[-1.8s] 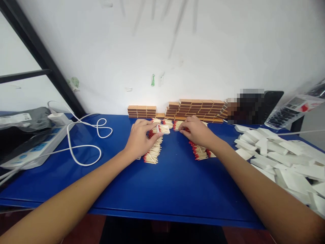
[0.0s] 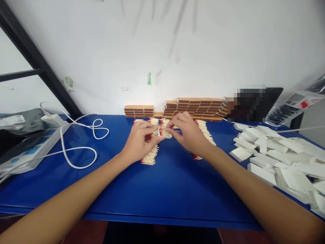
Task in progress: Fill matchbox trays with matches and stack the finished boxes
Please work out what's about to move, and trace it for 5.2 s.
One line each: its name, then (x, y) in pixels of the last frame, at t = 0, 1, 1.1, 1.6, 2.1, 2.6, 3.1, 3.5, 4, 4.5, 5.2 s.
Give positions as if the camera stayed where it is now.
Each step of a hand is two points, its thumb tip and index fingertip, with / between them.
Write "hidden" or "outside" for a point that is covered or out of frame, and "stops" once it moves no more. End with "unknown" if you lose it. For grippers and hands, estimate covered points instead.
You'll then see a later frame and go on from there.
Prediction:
white matchbox tray with matches: (166, 133) (166, 131) (165, 133) (165, 132) (162, 128) (161, 127) (161, 128) stops
left hand: (166, 138)/(164, 128) (164, 136)/(162, 126) (164, 136)/(163, 126) (164, 136)/(163, 127) (160, 131)/(159, 123) (160, 131)/(159, 124) (160, 131)/(159, 124) (160, 131)/(159, 124) (161, 132)/(159, 123) (163, 135)/(161, 125) (164, 136)/(162, 125)
right hand: (168, 128)/(167, 130) (169, 128)/(170, 131) (168, 128)/(170, 131) (168, 130)/(170, 132) (178, 124)/(180, 128) (178, 130)/(177, 130) (177, 130)/(178, 132) (176, 130)/(177, 133) (175, 130)/(177, 133) (165, 131)/(168, 133) (165, 130)/(168, 133)

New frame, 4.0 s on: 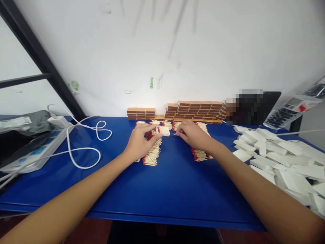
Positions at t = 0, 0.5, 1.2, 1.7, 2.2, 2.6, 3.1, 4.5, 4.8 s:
right hand: (176, 133)/(179, 136) (167, 133)/(169, 136) (167, 133)/(169, 136) (182, 129)/(182, 132) (180, 131)/(179, 133) (179, 130)/(178, 132) (179, 132)/(181, 135) stops

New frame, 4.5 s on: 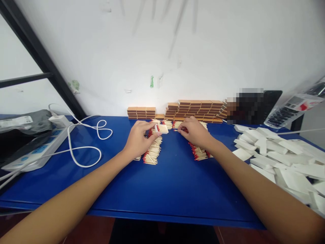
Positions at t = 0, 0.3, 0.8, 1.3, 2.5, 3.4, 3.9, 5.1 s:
right hand: (179, 130)/(180, 134) (178, 131)/(180, 134) (173, 127)/(176, 131) (171, 127)/(170, 130) (175, 127)/(176, 129) (171, 126)/(170, 130) (178, 131)/(179, 132) (162, 133)/(166, 133)

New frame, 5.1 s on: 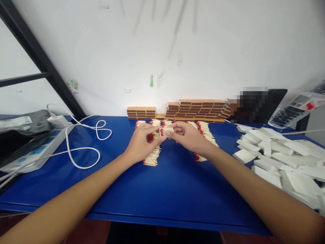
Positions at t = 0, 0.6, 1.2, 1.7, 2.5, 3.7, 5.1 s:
white matchbox tray with matches: (167, 132) (167, 134) (168, 136) (164, 130) (155, 121) (163, 126) (165, 152)
orange matchbox sleeve: (174, 103) (174, 103) (174, 103) (174, 103) (174, 103) (178, 129) (170, 146)
left hand: (166, 138)/(164, 129) (167, 139)/(166, 129) (167, 141)/(167, 132) (163, 134)/(162, 126) (153, 125)/(151, 119) (161, 129)/(160, 122) (172, 166)/(169, 138)
right hand: (162, 133)/(167, 133) (163, 132)/(167, 133) (170, 133)/(171, 136) (176, 114)/(175, 114) (177, 107)/(176, 105) (179, 135)/(180, 129) (171, 154)/(166, 139)

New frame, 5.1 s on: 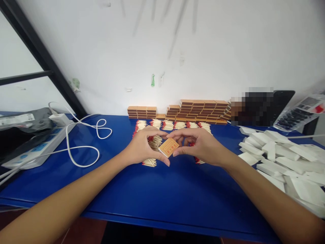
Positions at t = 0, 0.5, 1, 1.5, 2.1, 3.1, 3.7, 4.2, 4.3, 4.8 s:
white matchbox tray with matches: (164, 152) (163, 137) hidden hidden hidden hidden hidden hidden hidden hidden
orange matchbox sleeve: (169, 147) (171, 136) (163, 111) (160, 113) stops
white matchbox tray: (247, 131) (247, 131) (247, 131) (247, 131) (247, 131) hidden (245, 131) (245, 123) (242, 117) (170, 136)
left hand: (170, 167)/(169, 138) (171, 147)/(164, 134) (139, 118)/(139, 115) (135, 120)/(129, 115) (135, 121)/(130, 117) (133, 116)/(134, 111) (148, 123)/(150, 121) (147, 124)/(150, 122) (148, 124)/(151, 123) (167, 144)/(167, 130)
right hand: (169, 155)/(166, 140) (172, 144)/(171, 132) (164, 113)/(167, 108) (162, 115)/(165, 112) (162, 115)/(164, 117) (197, 105)/(198, 107) (236, 126)/(250, 127) (237, 119)/(250, 119) (235, 114)/(243, 117) (172, 134)/(166, 133)

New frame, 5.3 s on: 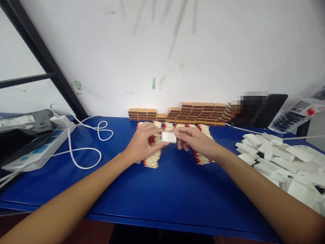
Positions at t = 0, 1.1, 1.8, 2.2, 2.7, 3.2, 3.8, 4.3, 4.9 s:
white matchbox tray: (169, 137) (168, 139) (165, 132) (163, 129) (167, 134) (166, 137) (167, 137) (159, 126) (161, 127)
left hand: (168, 142)/(166, 132) (169, 146)/(167, 135) (166, 139)/(162, 129) (164, 136)/(161, 125) (166, 142)/(164, 130) (167, 145)/(167, 132) (168, 143)/(167, 131) (160, 130)/(157, 121) (161, 132)/(159, 123)
right hand: (173, 133)/(172, 137) (173, 138)/(175, 141) (180, 130)/(183, 133) (179, 132)/(182, 134) (178, 129)/(180, 133) (168, 138)/(170, 140) (171, 134)/(172, 137) (170, 131)/(171, 130) (177, 139)/(179, 141)

